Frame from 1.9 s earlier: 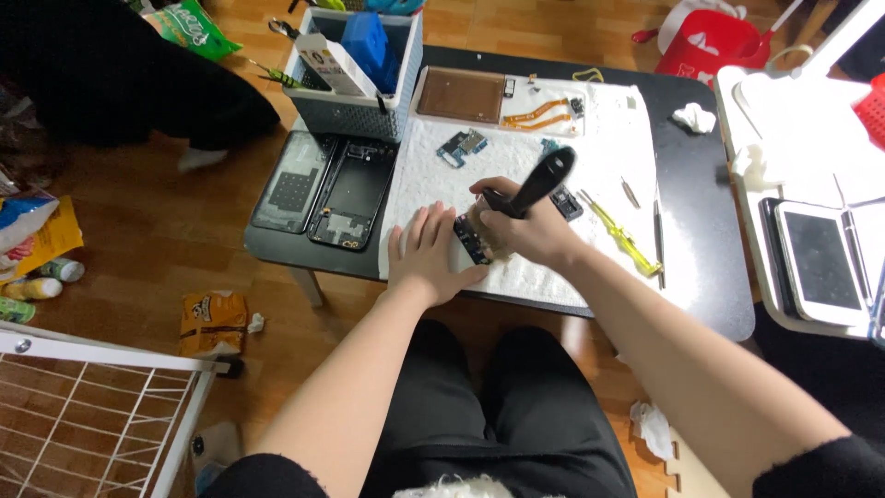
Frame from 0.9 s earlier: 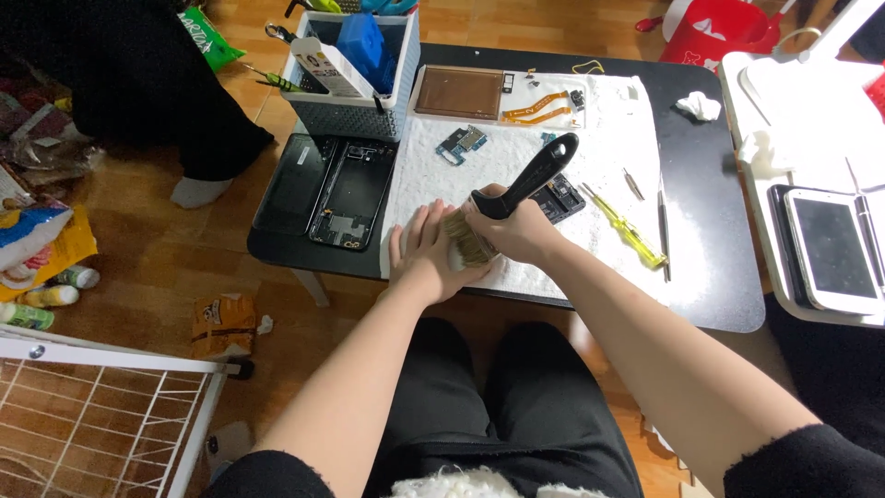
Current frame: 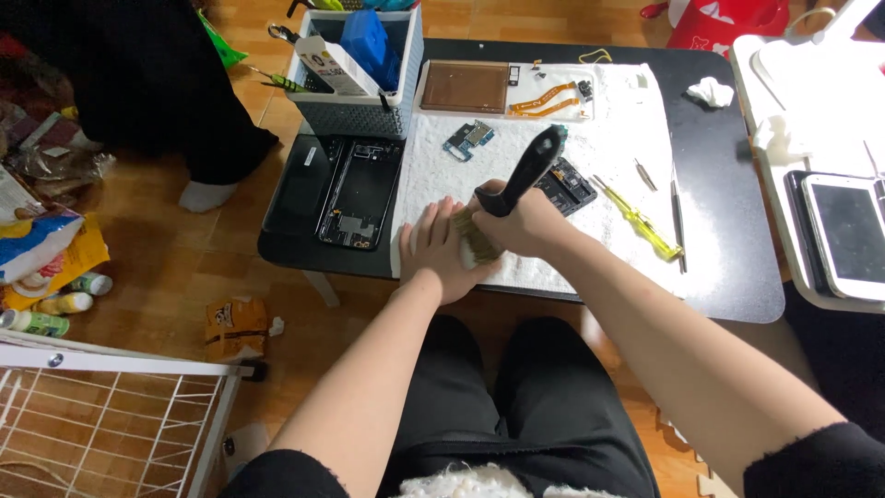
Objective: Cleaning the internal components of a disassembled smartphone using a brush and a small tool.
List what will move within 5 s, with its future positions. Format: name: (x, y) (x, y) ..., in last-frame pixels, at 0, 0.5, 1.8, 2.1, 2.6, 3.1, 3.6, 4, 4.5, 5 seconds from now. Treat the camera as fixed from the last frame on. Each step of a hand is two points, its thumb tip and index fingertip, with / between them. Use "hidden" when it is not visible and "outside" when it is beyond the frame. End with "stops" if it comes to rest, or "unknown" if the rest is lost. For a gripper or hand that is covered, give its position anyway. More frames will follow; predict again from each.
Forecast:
black-handled paintbrush: (509, 196) (516, 194) (542, 188) (547, 163) (492, 204) (541, 201) (542, 199) (543, 195) (529, 182) (534, 193)
right hand: (474, 216)/(471, 201) (479, 216)/(472, 199) (503, 208)/(494, 185) (498, 186)/(495, 157) (470, 218)/(458, 198) (489, 216)/(494, 193) (489, 215)/(498, 203) (500, 216)/(493, 192) (473, 197)/(472, 177) (487, 208)/(489, 184)

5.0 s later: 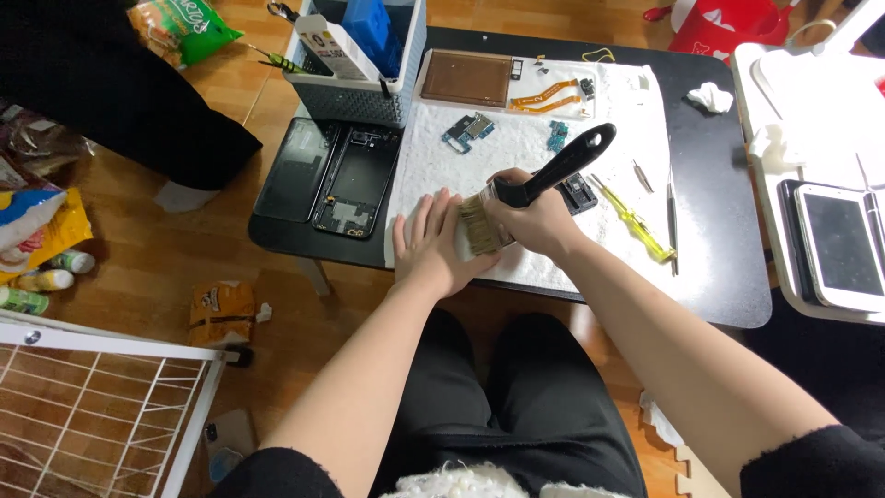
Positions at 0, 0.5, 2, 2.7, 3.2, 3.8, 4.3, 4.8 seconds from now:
black-handled paintbrush: (531, 190) (543, 191) (540, 189) (564, 192) (601, 162) (619, 194) (590, 193) (593, 199)
opened smartphone body with black battery: (532, 212) (528, 207) (533, 212) (526, 208) (524, 202) (531, 188) (541, 201) (544, 205)
left hand: (498, 256)/(458, 195) (500, 253)/(456, 195) (496, 258)/(468, 198) (491, 258)/(465, 200) (498, 253)/(483, 169) (479, 235)/(510, 158) (494, 236)/(513, 179) (501, 239)/(511, 183)
right hand: (484, 202)/(486, 178) (496, 203)/(496, 177) (492, 205)/(502, 187) (511, 211)/(561, 182) (529, 181)/(555, 159) (560, 193)/(567, 192) (541, 179)/(544, 184) (545, 187)/(549, 196)

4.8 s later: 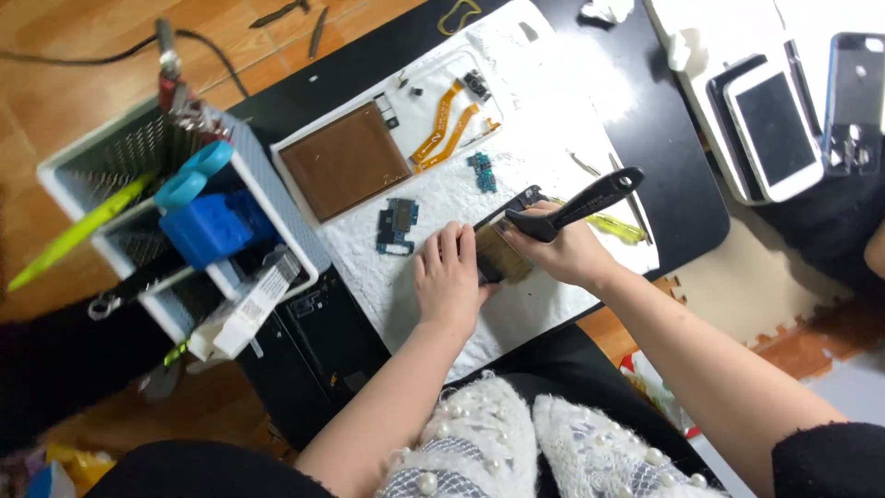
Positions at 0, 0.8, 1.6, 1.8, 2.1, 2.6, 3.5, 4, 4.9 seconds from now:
black-handled paintbrush: (556, 221) (544, 210) (529, 267) (520, 271) (524, 270) (546, 269) (604, 218) (621, 236) (565, 204)
left hand: (493, 288)/(467, 232) (492, 282)/(470, 228) (486, 283)/(472, 234) (491, 283)/(467, 229) (497, 289)/(470, 232) (483, 269)/(471, 230) (499, 268)/(473, 230) (506, 283)/(471, 228) (481, 296)/(470, 235)
right hand: (507, 235)/(511, 231) (508, 225)/(499, 209) (486, 260)/(481, 238) (489, 265)/(478, 241) (495, 272)/(479, 245) (502, 265)/(489, 238) (554, 211)/(547, 174) (574, 227)/(565, 192) (541, 217)/(532, 180)

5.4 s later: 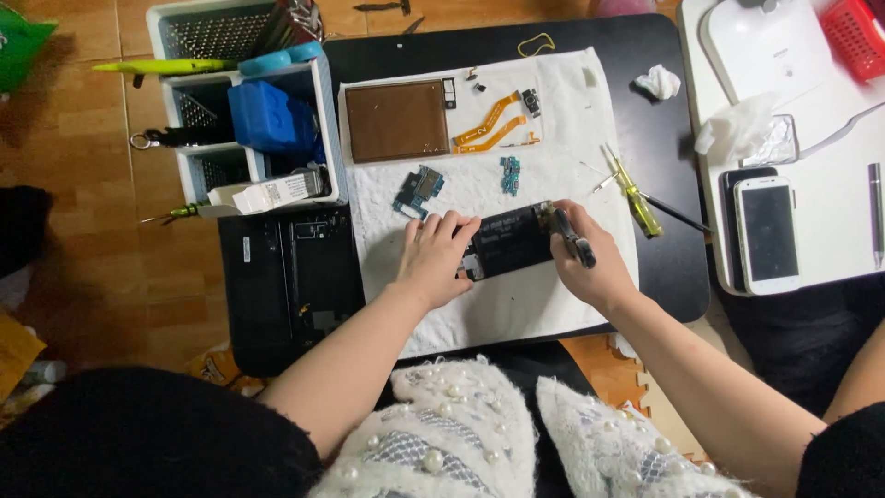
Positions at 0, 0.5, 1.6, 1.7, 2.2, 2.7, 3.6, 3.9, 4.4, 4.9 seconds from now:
black-handled paintbrush: (571, 239) (574, 211) (572, 214) (584, 220) (617, 205) (588, 231) (587, 250) (595, 235) (581, 256) (615, 206)
right hand: (554, 240)/(553, 207) (547, 203)/(557, 179) (548, 219)/(553, 192) (555, 224)/(560, 197) (562, 223)/(568, 197) (561, 229)/(562, 199) (559, 239)/(557, 208) (556, 264)/(554, 238) (556, 239)/(554, 207) (574, 209)/(578, 190)

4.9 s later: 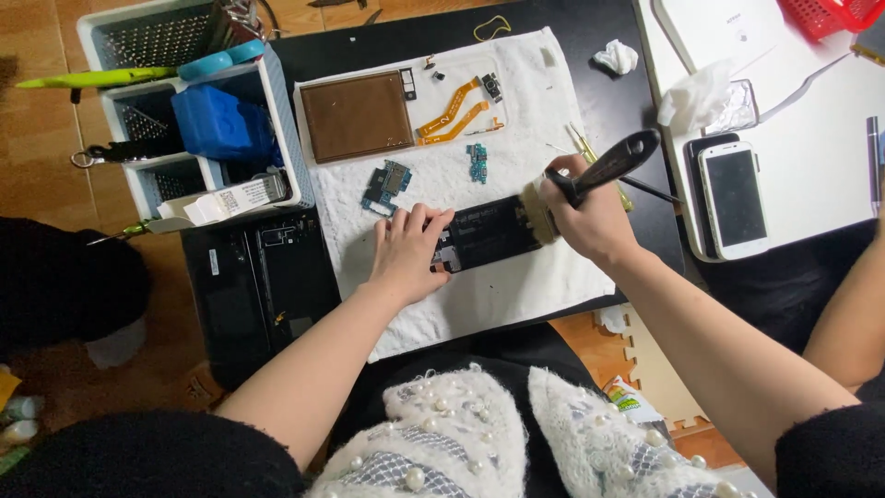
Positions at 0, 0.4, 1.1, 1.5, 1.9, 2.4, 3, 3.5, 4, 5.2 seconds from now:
black-handled paintbrush: (584, 183) (591, 239) (567, 236) (575, 190) (586, 214) (570, 187) (585, 177) (547, 192) (551, 193) (547, 147)
right hand: (543, 189)/(546, 169) (554, 224)/(553, 201) (541, 221)/(537, 197) (538, 185)/(534, 171) (545, 198)/(546, 181) (530, 184)/(532, 171) (544, 159)/(549, 133) (521, 221)/(527, 227) (520, 200)/(519, 170) (524, 161)/(516, 149)

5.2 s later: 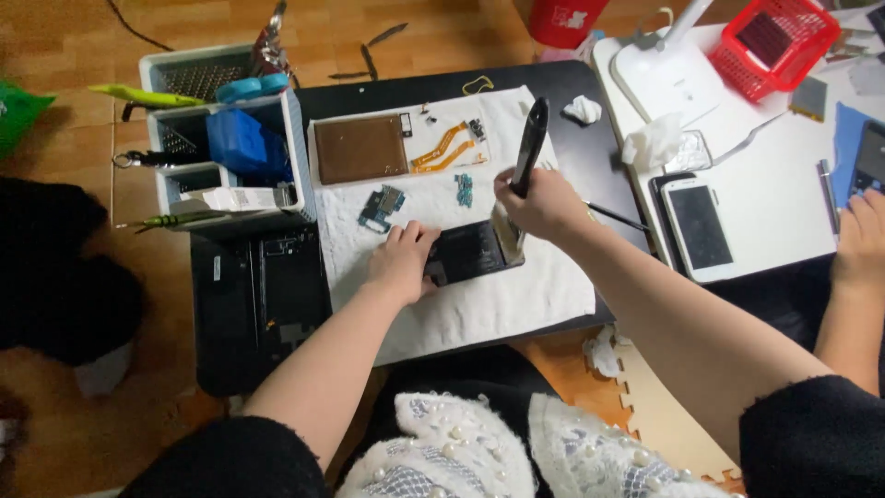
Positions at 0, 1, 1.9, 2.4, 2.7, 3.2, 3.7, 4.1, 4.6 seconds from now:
black-handled paintbrush: (521, 177) (524, 223) (522, 251) (523, 212) (527, 243) (501, 233) (524, 212) (428, 247) (518, 200)
left hand: (426, 287)/(436, 236) (431, 290)/(437, 239) (431, 294)/(436, 239) (429, 289)/(436, 237) (425, 283)/(437, 237) (422, 292)/(437, 236) (421, 281)/(431, 229) (431, 288)/(415, 226) (431, 286)/(413, 230)
right hand: (501, 188)/(495, 181) (495, 223)/(496, 199) (509, 259)/(504, 240) (492, 219)/(495, 195) (500, 262)/(500, 242) (484, 240)/(492, 257) (498, 227)/(501, 203) (443, 267)/(446, 241) (503, 218)/(509, 201)

